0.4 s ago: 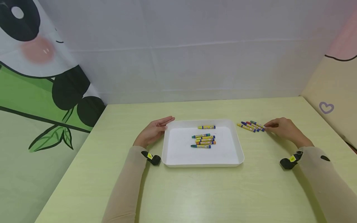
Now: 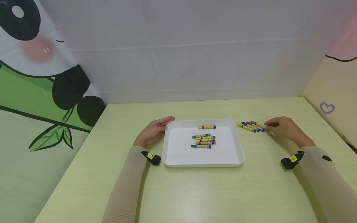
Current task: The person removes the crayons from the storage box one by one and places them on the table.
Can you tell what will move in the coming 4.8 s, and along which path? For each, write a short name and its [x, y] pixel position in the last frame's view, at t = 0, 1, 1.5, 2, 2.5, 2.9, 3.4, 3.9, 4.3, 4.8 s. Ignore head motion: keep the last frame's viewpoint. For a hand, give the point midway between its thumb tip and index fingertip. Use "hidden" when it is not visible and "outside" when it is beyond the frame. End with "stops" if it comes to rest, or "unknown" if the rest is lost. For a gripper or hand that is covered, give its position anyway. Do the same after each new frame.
right hand: [259, 127] [237, 116] [222, 117] [213, 124] [208, 129] [208, 131] stops

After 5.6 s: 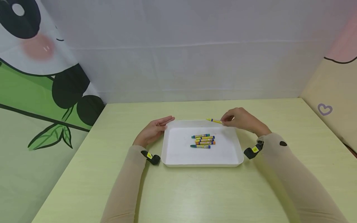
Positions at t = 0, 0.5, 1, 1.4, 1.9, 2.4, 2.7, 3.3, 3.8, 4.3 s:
lime crayon with yellow wrapper: [215, 121] [227, 117] [241, 118] [251, 119] [258, 122] [263, 125] [263, 125] [263, 125] [265, 128] hidden
right hand: [217, 123] [229, 120] [242, 122] [252, 123] [258, 125] [264, 128] [264, 129] [263, 128] [253, 123] unknown

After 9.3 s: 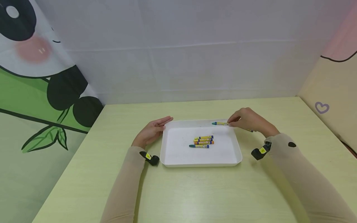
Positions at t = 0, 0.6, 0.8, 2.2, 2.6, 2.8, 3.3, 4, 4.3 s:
teal crayon with yellow wrapper: [220, 123] [233, 122] [236, 123] [241, 129] stops
right hand: [223, 124] [235, 125] [237, 126] [242, 133] [241, 134] [241, 134] [241, 129] [230, 121] unknown

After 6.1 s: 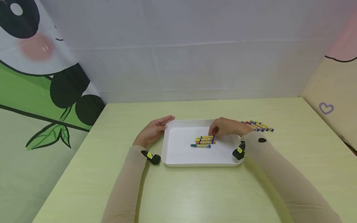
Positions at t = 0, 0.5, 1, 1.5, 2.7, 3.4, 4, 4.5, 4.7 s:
yellow crayon with blue bands: [206, 137] [205, 136] [204, 134] [209, 128] [238, 118] [255, 117] [264, 119] [267, 121] [268, 122]
right hand: [208, 137] [207, 136] [207, 134] [212, 129] [238, 122] [255, 122] [265, 123] [269, 125] [269, 126]

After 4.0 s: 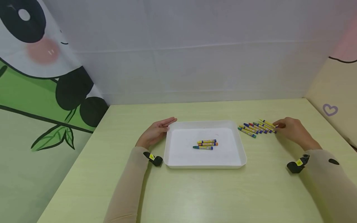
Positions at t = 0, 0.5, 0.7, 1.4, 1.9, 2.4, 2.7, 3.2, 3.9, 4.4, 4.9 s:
right hand: [268, 127] [272, 129] [273, 130] [270, 128] [256, 122] [238, 119] [227, 122] [213, 130] [209, 137] stops

